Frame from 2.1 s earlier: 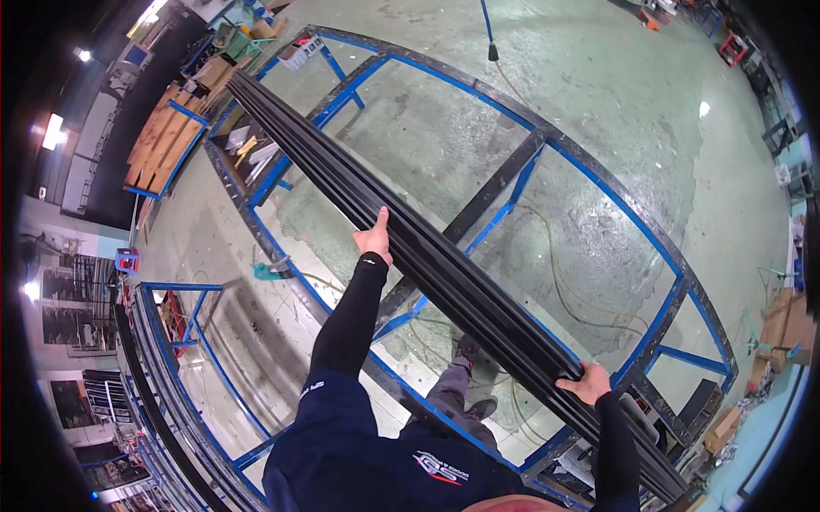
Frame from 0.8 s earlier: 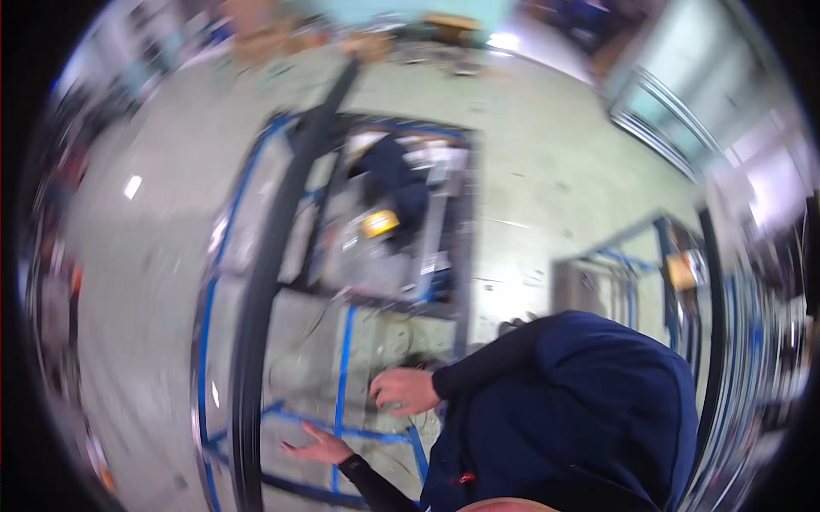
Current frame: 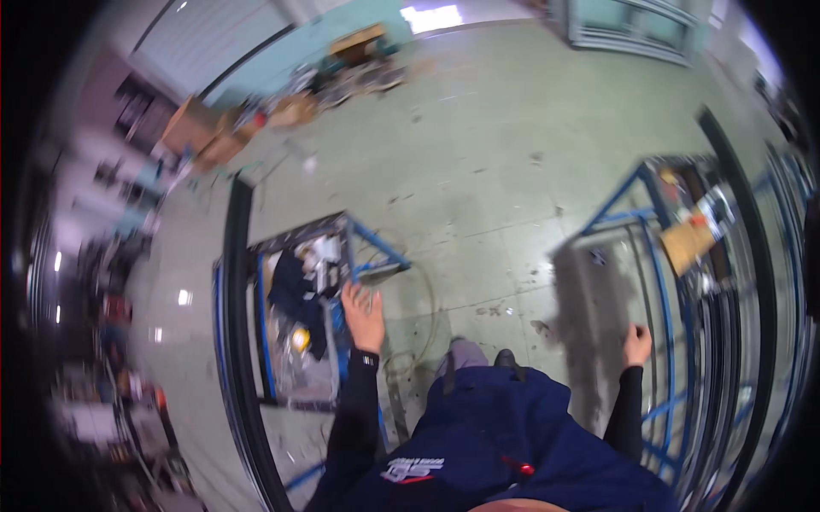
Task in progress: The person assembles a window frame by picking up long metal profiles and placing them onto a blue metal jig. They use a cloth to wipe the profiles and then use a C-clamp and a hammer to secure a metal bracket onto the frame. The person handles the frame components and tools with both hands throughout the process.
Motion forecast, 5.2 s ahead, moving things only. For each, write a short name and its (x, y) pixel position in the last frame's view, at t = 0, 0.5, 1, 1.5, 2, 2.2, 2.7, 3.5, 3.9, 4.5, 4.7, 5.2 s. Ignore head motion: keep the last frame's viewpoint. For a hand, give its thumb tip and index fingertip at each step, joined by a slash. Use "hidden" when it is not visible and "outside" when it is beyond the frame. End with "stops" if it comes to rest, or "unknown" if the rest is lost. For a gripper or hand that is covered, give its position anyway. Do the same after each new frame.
long black metal profile: (246, 416) (253, 420) (264, 420) (268, 445) outside stops
black profile with corner brackets and small white label: hidden hidden hidden hidden hidden hidden (695, 448) (695, 448) (695, 448) (695, 448) (695, 448) (678, 464)
left hand: (378, 295)/(351, 281) (240, 233)/(215, 236) (243, 261)/(231, 263) (237, 291)/(229, 295) (296, 181)/(305, 183) (392, 42)/(434, 48) (746, 79)/(775, 132) unknown
right hand: (631, 322)/(631, 328) (474, 241)/(482, 241) (473, 245)/(486, 247) (439, 217)/(451, 218) (465, 222)/(474, 226) (510, 254)/(517, 260) (583, 336)/(577, 343) (555, 356)/(545, 363) (521, 379)/(508, 379) (634, 467)/(625, 467) (668, 476)/(660, 480) (680, 497)/(688, 495)

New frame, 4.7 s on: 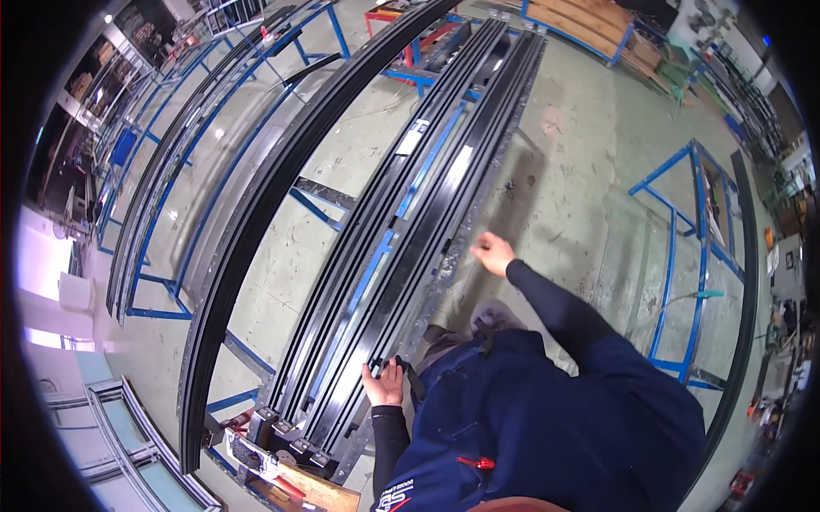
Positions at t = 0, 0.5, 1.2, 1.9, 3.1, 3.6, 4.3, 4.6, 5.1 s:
black profile with corner brackets and small white label: (423, 230) (442, 230) (480, 194) (480, 194) (480, 194) (480, 194) (480, 194) (477, 193) (465, 200)
black profile with corner brackets and blue-white label: (372, 211) (372, 211) (413, 156) (420, 158) (426, 186) (430, 157) (422, 160) (414, 163) (414, 163)
left hand: (362, 365)/(384, 364) (361, 367)/(370, 369) (374, 263)/(321, 247) (381, 267)/(339, 257) (386, 260)/(341, 257) (378, 275)/(330, 266) (372, 273)/(325, 265) (378, 319)/(368, 360) (362, 314)/(377, 343)
right hand: (474, 249)/(480, 242) (463, 167)/(448, 147) (463, 104)/(430, 90) (471, 98)/(442, 85) (478, 102)/(452, 85) (465, 103)/(436, 89) (458, 108)/(435, 93) (474, 150)/(464, 136) (485, 156)/(474, 143)

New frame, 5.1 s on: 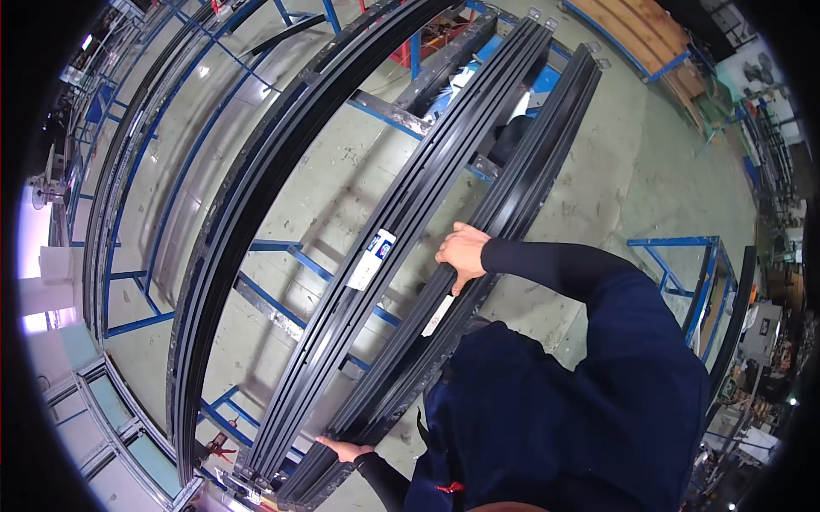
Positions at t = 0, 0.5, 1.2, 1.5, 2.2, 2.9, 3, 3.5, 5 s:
black profile with corner brackets and small white label: (429, 320) (425, 341) (402, 356) (405, 377) outside outside outside hidden outside
left hand: (318, 435)/(333, 438) (334, 444)/(341, 434) (338, 423)/(353, 445) (339, 458)/(351, 476) outside outside outside unknown
right hand: (461, 295)/(453, 264) (471, 301)/(464, 270) (493, 253)/(472, 236) (508, 261)/(490, 250) (405, 504)/(386, 511) outside unknown

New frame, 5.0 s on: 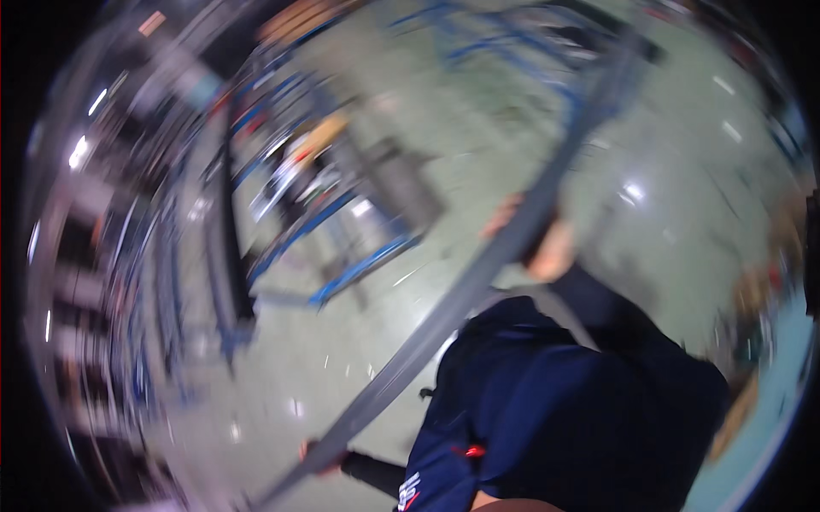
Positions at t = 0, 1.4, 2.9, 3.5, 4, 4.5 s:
black profile with corner brackets and small white label: (442, 320) (560, 172) (542, 169) (541, 164) (531, 165) (510, 177)
left hand: (322, 445)/(319, 440) (374, 258)/(377, 254) (394, 229)/(402, 231) (391, 223)/(400, 223) (398, 207)/(407, 205) (406, 206)/(405, 212)
right hand: (555, 192)/(526, 205) (598, 146)/(587, 143) (612, 141)/(589, 138) (611, 136)/(586, 135) (600, 137)/(590, 137) (611, 125)/(600, 127)

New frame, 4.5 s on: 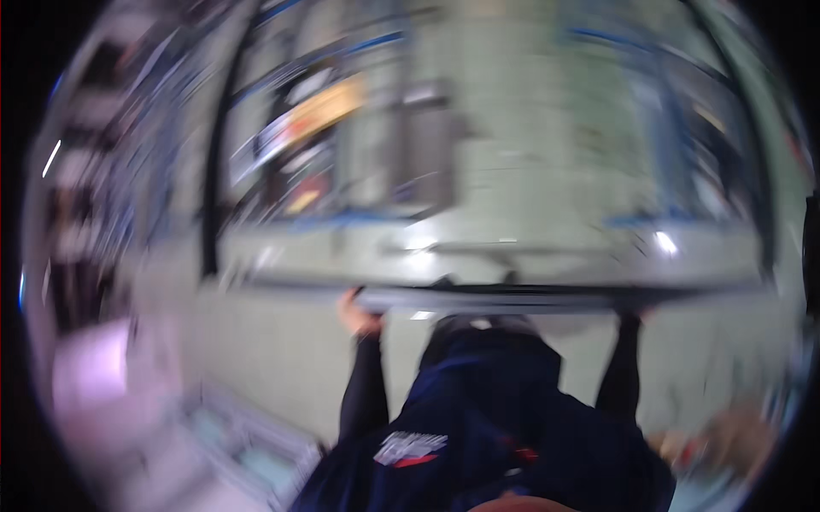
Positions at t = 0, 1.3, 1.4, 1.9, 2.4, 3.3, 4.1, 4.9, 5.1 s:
black profile with corner brackets and small white label: (493, 300) (560, 283) (550, 280) (433, 281) (365, 292) (333, 292) (340, 301) (333, 306) (334, 307)
long black metal profile: (228, 90) (228, 90) (228, 90) (228, 90) (228, 90) (234, 177) (242, 151) (256, 178) (259, 181)
left hand: (361, 290)/(364, 280) (342, 271)/(353, 266) (342, 270)/(352, 264) (336, 296)/(371, 274) (335, 298)/(352, 303) (227, 250)/(221, 246) (240, 248)/(234, 242) stops
right hand: (656, 284)/(645, 273) (684, 278)/(672, 272) (684, 275)/(671, 267) (355, 277)/(359, 239) (319, 288)/(319, 272) (336, 310)/(334, 291) (333, 319)/(331, 302) (329, 323)/(326, 304) (329, 325)/(326, 306)

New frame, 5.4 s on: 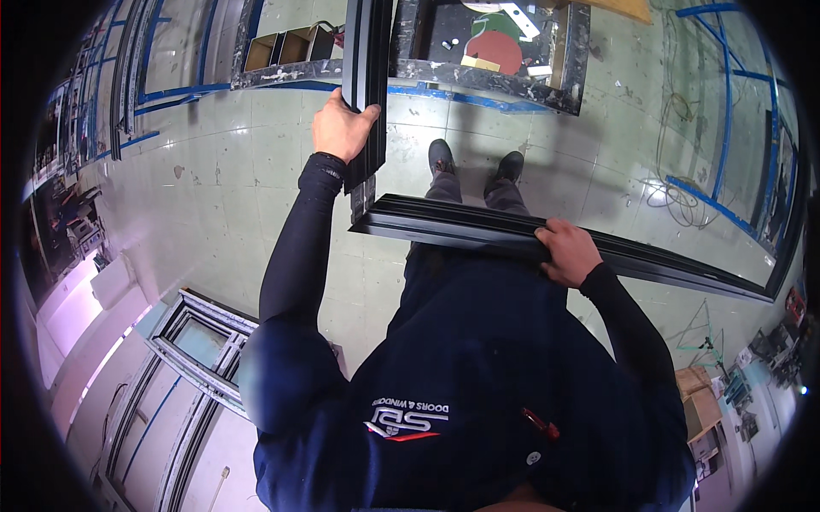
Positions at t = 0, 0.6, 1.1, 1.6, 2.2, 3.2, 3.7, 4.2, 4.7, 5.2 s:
black profile with corner brackets and small white label: (560, 243) (569, 242) (593, 248) (598, 244) (588, 236) (563, 228) (565, 228) (588, 218) (611, 223) (611, 223)
long black metal profile: (372, 15) outside outside outside outside outside outside outside outside outside
left hand: (375, 108)/(351, 102) (379, 103)/(342, 99) outside outside outside (379, 37)/(373, 39) (380, 43)/(372, 45) (357, 49)/(356, 49) (358, 41)/(349, 40) (381, 46)/(340, 29)
right hand: (546, 265)/(543, 240) (543, 256)/(544, 235) (532, 263)/(543, 234) (522, 263)/(541, 240) (526, 263)/(542, 237) (538, 235)/(585, 218) (529, 210)/(505, 189) (521, 202)/(497, 178) (613, 255)/(594, 234) (592, 274)/(580, 266)

